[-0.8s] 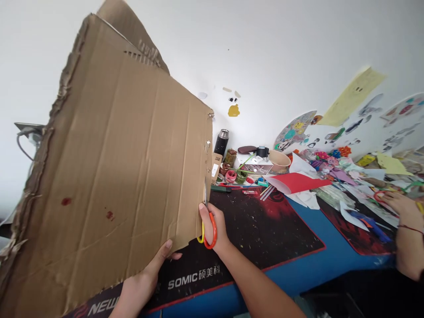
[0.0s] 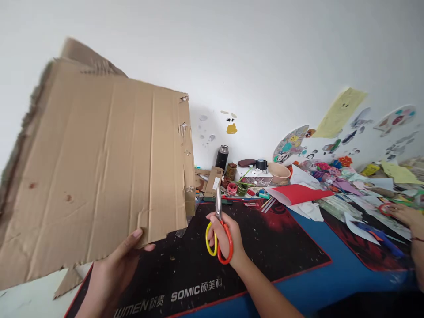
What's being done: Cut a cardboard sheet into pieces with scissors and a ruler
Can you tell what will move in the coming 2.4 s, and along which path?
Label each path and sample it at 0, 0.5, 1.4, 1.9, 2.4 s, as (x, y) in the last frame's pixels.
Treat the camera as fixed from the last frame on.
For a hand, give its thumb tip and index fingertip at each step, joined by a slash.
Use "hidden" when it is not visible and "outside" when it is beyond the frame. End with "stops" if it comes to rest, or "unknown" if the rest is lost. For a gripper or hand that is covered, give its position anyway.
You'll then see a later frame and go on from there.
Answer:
large brown cardboard sheet: (106, 163) (143, 181) (151, 194) (165, 202) (171, 209)
scissors with red and yellow handles: (219, 225) (215, 211) (217, 213) (226, 212) (222, 213)
left hand: (144, 228)/(136, 226) (153, 238)/(149, 237) (155, 247)/(148, 254) (147, 258)/(141, 265) (134, 271)/(126, 273)
right hand: (211, 216)/(206, 220) (203, 204)/(206, 210) (208, 207)/(211, 213) (221, 203)/(220, 202) (220, 204)/(218, 201)

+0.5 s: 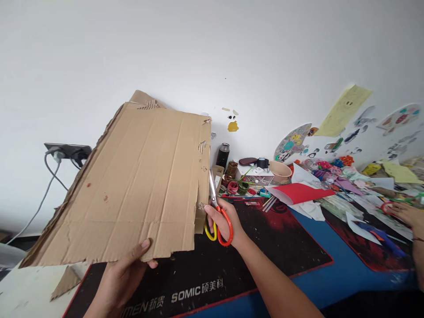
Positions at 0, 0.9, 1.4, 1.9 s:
large brown cardboard sheet: (142, 181) (150, 195) (166, 203) (171, 210)
scissors with red and yellow handles: (217, 212) (219, 213) (228, 212) (224, 213)
left hand: (153, 240)/(149, 239) (155, 251)/(148, 257) (147, 263)/(141, 268) (135, 275)/(126, 277)
right hand: (204, 205)/(207, 211) (209, 207)/(212, 214) (223, 203)/(221, 202) (222, 205)/(219, 201)

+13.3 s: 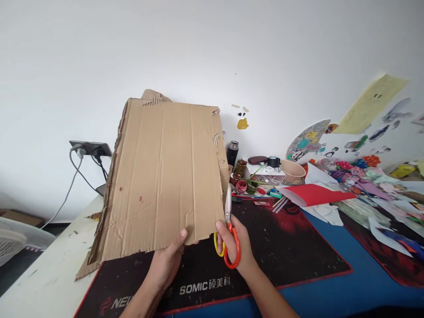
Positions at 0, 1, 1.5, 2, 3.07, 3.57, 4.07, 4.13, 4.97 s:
large brown cardboard sheet: (169, 174) (143, 170) (128, 168) (142, 162) (143, 148) (168, 158) stops
scissors with red and yellow handles: (229, 230) (243, 249) (225, 246) stops
clear plastic ruler: hidden (194, 214) (194, 214) (194, 214) (203, 222) (209, 207) stops
right hand: (215, 222)/(219, 230) (232, 240)/(229, 241) (230, 245)/(225, 241) (203, 209)/(192, 207) (215, 219)/(209, 222) (220, 207)/(218, 207) (217, 205)/(220, 205) (217, 205)/(219, 205) (222, 208)/(219, 206)

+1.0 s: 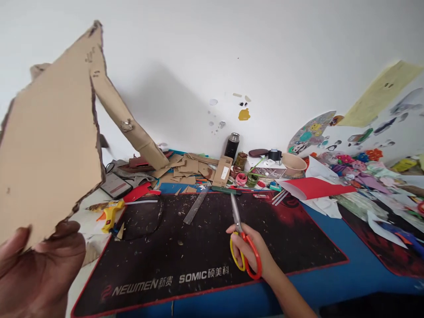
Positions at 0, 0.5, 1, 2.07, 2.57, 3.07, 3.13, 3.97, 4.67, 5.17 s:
large brown cardboard sheet: (138, 162) (122, 159) (137, 153) (138, 138) (165, 149) (167, 149) (167, 148) (166, 149) stops
scissors with red and yellow handles: (242, 240) (223, 238) stops
clear plastic ruler: (195, 206) (195, 206) (195, 206) (202, 215) (207, 200) (205, 199) (205, 199) (208, 199) (202, 198) (201, 206)
right hand: (231, 232)/(227, 232) (229, 237)/(224, 233) (202, 201)/(191, 199) (214, 211)/(208, 215) (219, 199)/(217, 199) (216, 198)/(219, 198) (216, 197)/(218, 198) (221, 200)/(218, 199) (215, 200)/(219, 205) (222, 199)/(219, 204)

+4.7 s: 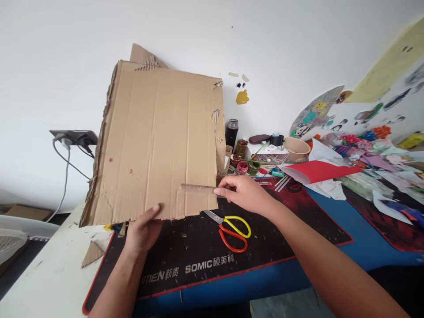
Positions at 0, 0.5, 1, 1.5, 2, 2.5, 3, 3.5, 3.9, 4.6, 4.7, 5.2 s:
clear plastic ruler: (201, 190) (201, 199) (205, 192) (205, 192) (202, 193) (202, 192) (199, 192) (199, 193) (200, 192) (201, 192) stops
right hand: (215, 191)/(220, 196) (222, 189)/(220, 195) (226, 185)/(224, 191) (226, 185)/(224, 191) (223, 186)/(221, 190) stops

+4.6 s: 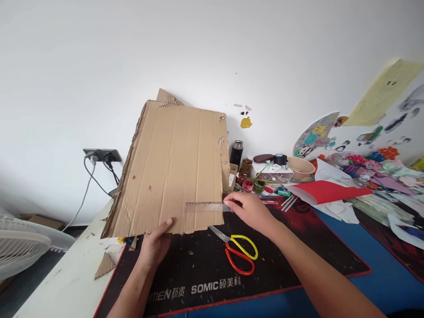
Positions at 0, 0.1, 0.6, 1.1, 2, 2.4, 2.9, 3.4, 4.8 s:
large brown cardboard sheet: (176, 169) (177, 168) (176, 166) (175, 162) (170, 159) (168, 159) (169, 160) (166, 161) (159, 165)
scissors with red and yellow handles: (235, 247) (235, 247) (235, 247) (235, 247) (235, 247) (235, 247) (233, 247) (230, 246) (211, 279)
clear plastic ruler: (209, 208) (209, 208) (210, 206) (209, 207) (213, 207) (244, 216) (257, 225) stops
right hand: (227, 202)/(224, 207) (227, 201)/(224, 206) (227, 201)/(224, 206) (227, 202)/(224, 206) (232, 204)/(229, 209) (259, 217)/(258, 223) (245, 244)/(243, 240) (241, 258)/(232, 251) (215, 285)/(198, 270)

